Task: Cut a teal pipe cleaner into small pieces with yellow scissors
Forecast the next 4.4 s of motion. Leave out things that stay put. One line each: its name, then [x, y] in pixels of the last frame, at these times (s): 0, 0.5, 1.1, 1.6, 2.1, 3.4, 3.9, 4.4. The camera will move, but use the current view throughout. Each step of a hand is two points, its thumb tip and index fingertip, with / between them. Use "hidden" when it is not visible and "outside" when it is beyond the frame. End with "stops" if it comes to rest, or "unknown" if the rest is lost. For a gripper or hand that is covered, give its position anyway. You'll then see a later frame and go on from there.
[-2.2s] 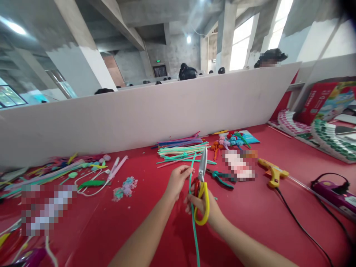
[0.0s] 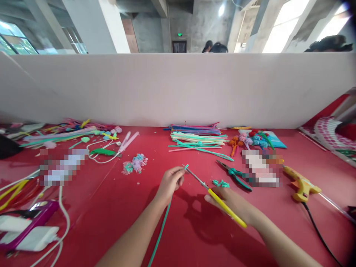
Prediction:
yellow-handled scissors: [215, 197] [216, 198] [215, 198] [214, 191] [213, 190] [213, 194] [210, 191] [210, 188]
teal pipe cleaner: [165, 217] [164, 218] [165, 218] [166, 214] [167, 210] [165, 211] stops
right hand: [209, 200]/[218, 205] [211, 203]/[221, 209] [209, 200]/[218, 208] [208, 192]/[218, 209] [206, 189]/[216, 206] [207, 195]/[214, 213] [203, 189]/[215, 208] [202, 187]/[213, 204]

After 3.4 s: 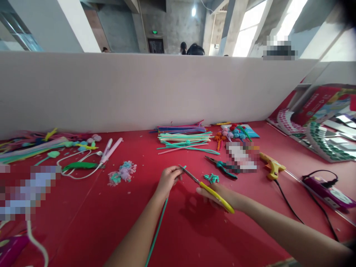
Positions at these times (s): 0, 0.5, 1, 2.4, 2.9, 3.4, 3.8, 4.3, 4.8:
yellow-handled scissors: [206, 188] [203, 187] [202, 184] [201, 186] [202, 175] [197, 167] [214, 154] [210, 160] [206, 176]
left hand: [182, 170]/[184, 173] [181, 171]/[183, 175] [181, 172]/[181, 178] [180, 175]/[177, 183] [185, 176]/[187, 180] [189, 178]/[188, 182] [184, 174]/[185, 178] [184, 174]/[185, 178] [178, 171]/[181, 173]
right hand: [201, 191]/[209, 205] [196, 186]/[209, 201] [196, 184]/[207, 197] [200, 196]/[204, 199] [198, 183]/[203, 188] [192, 174]/[196, 178] [208, 157]/[209, 169] [202, 161]/[201, 169] [200, 180]/[206, 191]

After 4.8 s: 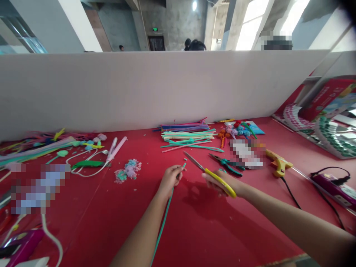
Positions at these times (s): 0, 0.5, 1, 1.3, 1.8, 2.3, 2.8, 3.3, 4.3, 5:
yellow-handled scissors: [210, 174] [209, 184] [208, 183] [207, 182] [203, 180] [203, 182] [199, 164] [201, 169] [206, 181] [207, 181]
left hand: [182, 168]/[185, 171] [182, 168]/[185, 171] [183, 169]/[186, 172] [182, 168]/[184, 171] [181, 169]/[181, 175] [182, 171]/[180, 178] [191, 175]/[193, 180] [183, 170]/[185, 173] [181, 169]/[184, 171] [181, 168]/[184, 170]
right hand: [205, 177]/[211, 187] [204, 188]/[216, 199] [202, 187]/[215, 197] [202, 185]/[212, 198] [199, 184]/[210, 192] [201, 190]/[210, 195] [195, 173]/[201, 176] unknown

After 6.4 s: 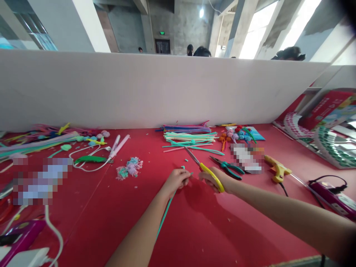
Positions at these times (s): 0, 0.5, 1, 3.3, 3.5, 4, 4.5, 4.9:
yellow-handled scissors: [205, 168] [203, 164] [212, 182] hidden [206, 183] [202, 168] [203, 169] [214, 192]
teal pipe cleaner: [168, 206] [171, 206] [171, 202] [167, 208] [166, 207] [174, 210] [171, 210] [171, 212]
left hand: [190, 174]/[191, 179] [193, 177]/[195, 183] [183, 167]/[186, 170] [185, 175]/[181, 179] [185, 174]/[183, 179] [197, 180]/[198, 184] [192, 180]/[191, 184] [185, 174]/[186, 176]
right hand: [200, 177]/[205, 183] [199, 172]/[205, 177] [208, 186]/[218, 199] unknown

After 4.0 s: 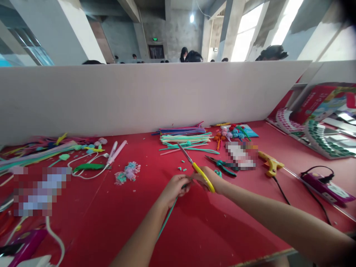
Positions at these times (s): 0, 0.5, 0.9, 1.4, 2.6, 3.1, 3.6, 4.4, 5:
yellow-handled scissors: [197, 168] [198, 169] [208, 190] [205, 189] [202, 185] [198, 173] [200, 172] [206, 189] [203, 187]
left hand: [191, 180]/[193, 184] [187, 180]/[187, 184] [180, 175]/[182, 177] [180, 175]/[182, 177] [180, 178]/[180, 185] [189, 182]/[190, 186] [186, 179]/[188, 184] [181, 176]/[185, 177] [181, 177]/[182, 182]
right hand: [193, 176]/[198, 182] [193, 175]/[198, 181] [203, 195]/[215, 201] [200, 195]/[210, 201] [205, 197]/[212, 198] [195, 181]/[201, 188] [196, 177]/[201, 184] [200, 192]/[212, 201] [200, 194]/[213, 198]

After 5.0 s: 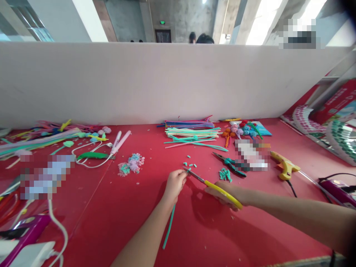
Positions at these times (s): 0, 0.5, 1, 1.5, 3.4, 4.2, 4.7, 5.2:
yellow-handled scissors: [211, 186] [209, 176] [208, 166] [218, 189] [210, 177] [213, 176] [214, 190] [214, 190]
teal pipe cleaner: [174, 208] [176, 212] [179, 208] [175, 201] [179, 207] [177, 198] stops
left hand: [188, 174]/[188, 179] [195, 179]/[197, 185] [198, 181]/[200, 186] [186, 171]/[189, 174] [195, 179]/[198, 185] [190, 173]/[192, 178] [187, 171]/[189, 176] [187, 172]/[189, 176]
right hand: [208, 193]/[222, 199] [206, 184]/[212, 191] [203, 175]/[211, 181] [213, 193]/[223, 202] [203, 183]/[208, 189] [207, 182]/[214, 189] [208, 193]/[217, 204] [208, 194]/[217, 204]

